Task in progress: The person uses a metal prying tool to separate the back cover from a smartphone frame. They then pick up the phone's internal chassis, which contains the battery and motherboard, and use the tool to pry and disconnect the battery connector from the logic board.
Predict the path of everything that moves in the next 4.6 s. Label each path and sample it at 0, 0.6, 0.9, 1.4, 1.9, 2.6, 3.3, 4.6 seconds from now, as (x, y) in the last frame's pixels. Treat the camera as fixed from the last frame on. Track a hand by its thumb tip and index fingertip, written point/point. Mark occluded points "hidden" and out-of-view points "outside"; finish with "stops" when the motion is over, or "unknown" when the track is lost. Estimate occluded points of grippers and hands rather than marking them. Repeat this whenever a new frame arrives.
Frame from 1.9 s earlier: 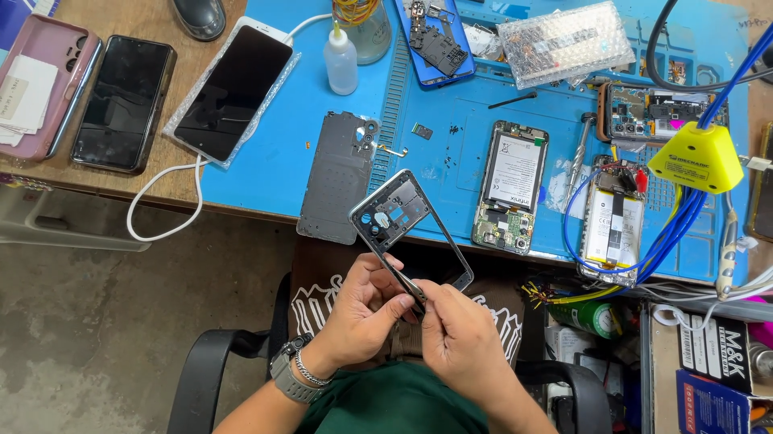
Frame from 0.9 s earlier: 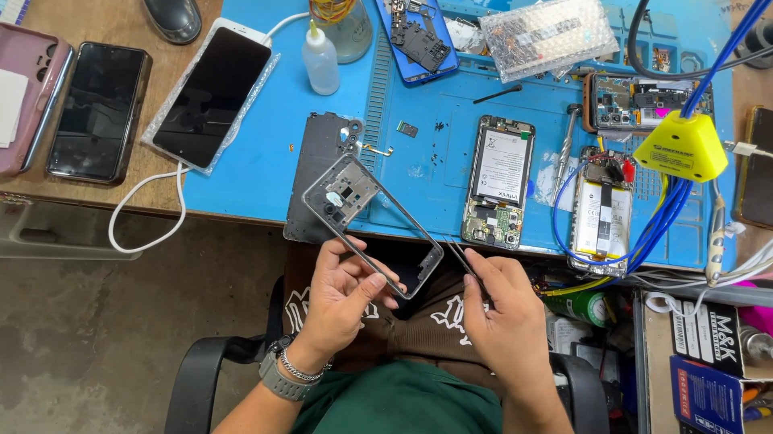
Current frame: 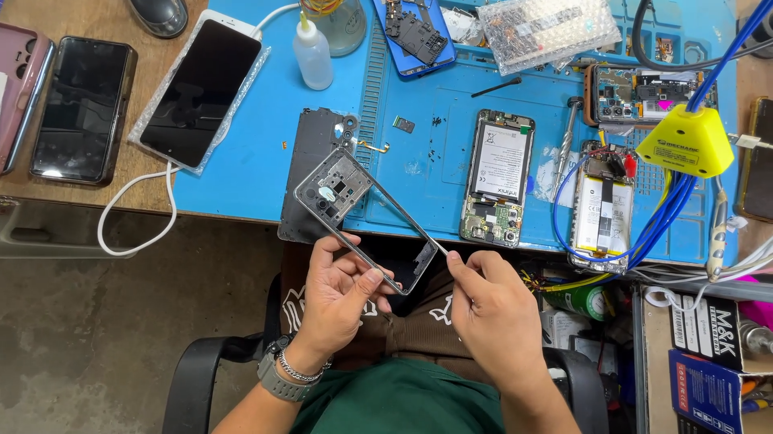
hollow phone back frame: (365, 222) (356, 214) (357, 213) (349, 206) (348, 205) (302, 162) (284, 159) (277, 157)
metal tweezers (prying tool): (447, 253) (432, 241) (437, 248) (436, 284) (427, 279) (445, 311) (445, 292) hidden
left hand: (377, 273)/(360, 245) (361, 258)/(343, 231) (360, 262)/(341, 233) (366, 260)/(346, 233) (362, 258)/(344, 233) (337, 208)/(324, 177) (304, 225)/(304, 179) (409, 294)/(393, 296)
right hand: (464, 275)/(447, 255) (444, 260)/(431, 245) (450, 265)/(441, 248) (445, 301)/(441, 276) (441, 295)/(430, 278) (444, 315)/(439, 296) (446, 304)/(437, 280) (639, 323)/(643, 317)

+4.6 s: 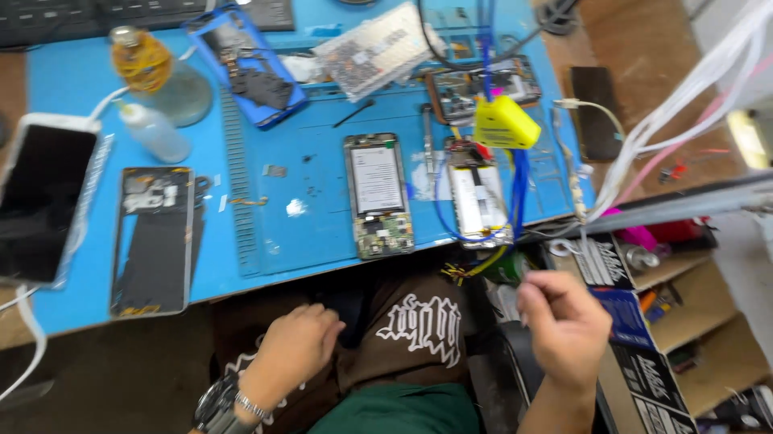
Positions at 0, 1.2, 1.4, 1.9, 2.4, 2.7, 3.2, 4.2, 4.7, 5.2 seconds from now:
phone chassis with battery and motherboard: (378, 195) (363, 195) (354, 195) (338, 237) (335, 238) (340, 238) (337, 235) (335, 240) (331, 229) (338, 227)
left hand: (339, 327)/(325, 335) (365, 242)/(330, 212) (338, 243)/(319, 210) (282, 238)/(281, 210) (297, 284)/(295, 220) (303, 285)/(306, 242) (301, 278)/(300, 249) (304, 285)/(299, 256) (302, 264)/(298, 240) (288, 278)/(286, 247)
right hand: (527, 285)/(527, 279) (395, 246)/(396, 235) (379, 263)/(374, 249) (388, 253)/(403, 215) (383, 255)/(392, 222) (384, 255)/(396, 227) (383, 252)/(397, 223) (388, 255)/(392, 232) (386, 246)/(388, 223) (384, 247)/(386, 233)

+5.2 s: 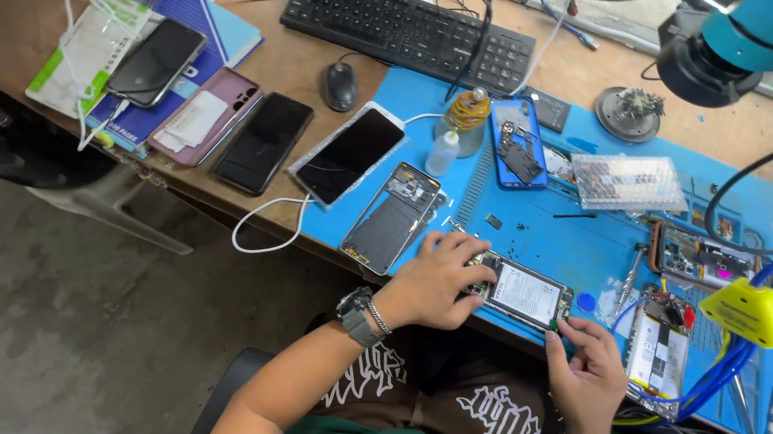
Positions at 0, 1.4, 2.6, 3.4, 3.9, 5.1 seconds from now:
metal tweezers (prying tool): (741, 395) (741, 395) (741, 395) (748, 384) (624, 355) (556, 333)
black phone screen with flex cable: (349, 156) (332, 120) (355, 152) stops
left hand: (478, 304)/(490, 281) (319, 114)/(356, 124) (453, 295)/(468, 265) (498, 305)/(514, 260) (497, 305)/(511, 263) (508, 312)/(528, 264)
right hand: (553, 334)/(561, 325) (556, 342)/(558, 329) (563, 329)/(563, 315) (751, 404)/(753, 396) (593, 346)/(607, 341) (573, 350)/(568, 354)

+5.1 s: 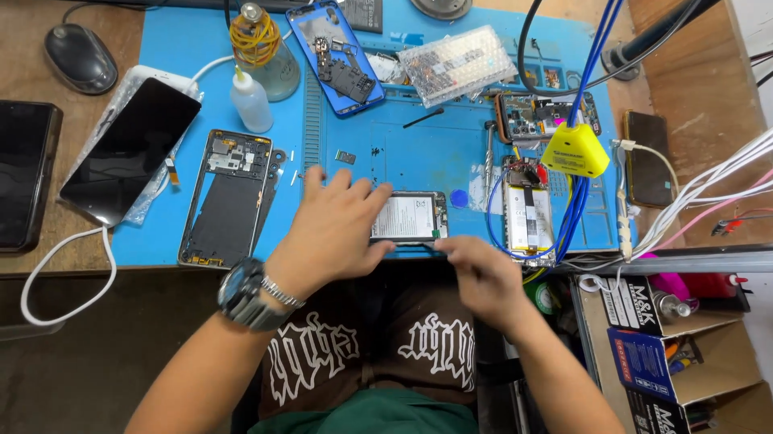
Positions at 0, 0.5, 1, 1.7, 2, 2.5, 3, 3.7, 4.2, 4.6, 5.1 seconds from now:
metal tweezers (prying tool): (432, 246) (430, 261) (454, 242) (433, 297) (440, 242) (444, 247) (499, 250) (508, 238) (491, 239) (462, 278) (451, 278)
left hand: (385, 247)/(385, 191) (397, 246)/(399, 198) (389, 244)/(395, 199) (389, 246)/(396, 198) (381, 244)/(396, 199) (354, 231)/(389, 200) (371, 251)/(366, 197) (371, 251)/(385, 189) (370, 251)/(383, 186) (363, 256)/(387, 182) (354, 257)/(383, 180)
right hand: (451, 254)/(447, 261) (429, 280)/(426, 285) (444, 237)/(436, 240) (423, 279)/(419, 279) (440, 237)/(437, 240) (440, 242)/(439, 247) (473, 239)/(480, 241) (486, 223)/(496, 231) (468, 223)/(473, 226) (424, 261)/(434, 264) (426, 267)/(430, 265)

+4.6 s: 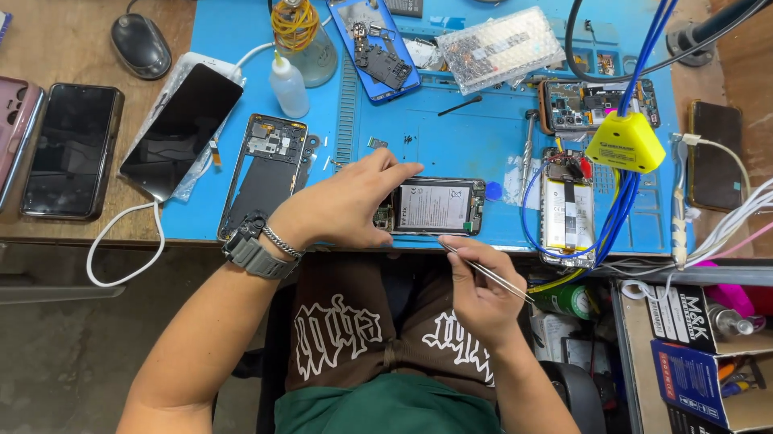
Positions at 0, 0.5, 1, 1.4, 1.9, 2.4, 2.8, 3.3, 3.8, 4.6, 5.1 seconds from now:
metal tweezers (prying tool): (488, 272) (476, 271) (465, 303) (469, 287) (441, 257) (446, 259) (447, 260) (447, 259) (447, 257) (447, 257) (468, 291)
phone chassis with battery and motherboard: (425, 206) (420, 208) (425, 214) (439, 207) (440, 208) (441, 207) (442, 207) stops
left hand: (389, 244)/(417, 170) (380, 245)/(413, 168) (421, 252)/(388, 203) (453, 257)/(405, 195) (441, 271)/(426, 197) (436, 279)/(425, 198) (437, 276)/(410, 196) (435, 276)/(407, 196) (434, 271)/(405, 198) (437, 275)/(406, 198) (444, 282)/(409, 199)
right hand: (449, 252)/(460, 256) (450, 258)/(455, 257) (453, 294)/(447, 282) (457, 279)/(454, 269) (436, 272)/(428, 278) (439, 282)/(439, 281) (441, 277)/(437, 276) (449, 291)/(441, 278) (452, 294)/(435, 270) (449, 282)/(442, 274) (474, 293)/(448, 274)

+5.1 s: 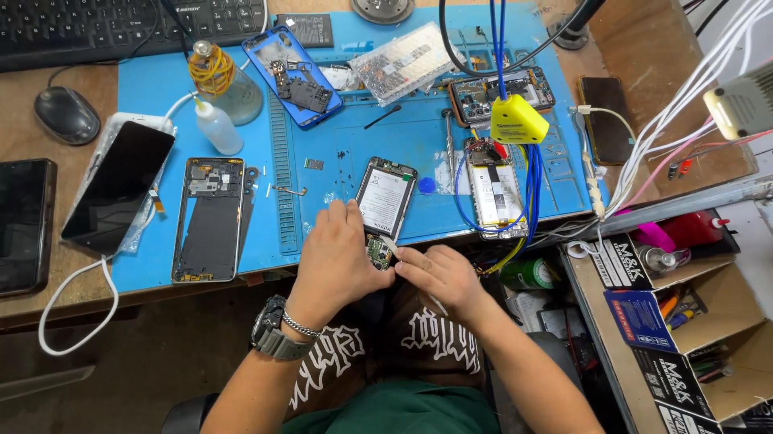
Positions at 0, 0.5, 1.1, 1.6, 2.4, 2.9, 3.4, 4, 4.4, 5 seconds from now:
metal tweezers (prying tool): (414, 276) (427, 253) (419, 264) (396, 253) (398, 250) (399, 252) (416, 284) (420, 272) (413, 278) (430, 246)
left hand: (397, 274)/(349, 206) (390, 276)/(349, 206) (392, 270)/(349, 206) (397, 269)/(352, 198) (394, 276)/(348, 204) (391, 271)/(350, 204) (395, 276)/(351, 205) (378, 279)/(350, 201) (370, 274)/(351, 200) (374, 253)/(348, 199)
right hand: (421, 277)/(394, 264) (420, 244)/(401, 250) (405, 251)/(392, 249) (400, 274)/(397, 269) (407, 272)/(393, 265) (406, 277)/(395, 269) (419, 278)/(398, 264) (422, 270)/(395, 262) (423, 281)/(396, 272) (416, 243)/(416, 250)

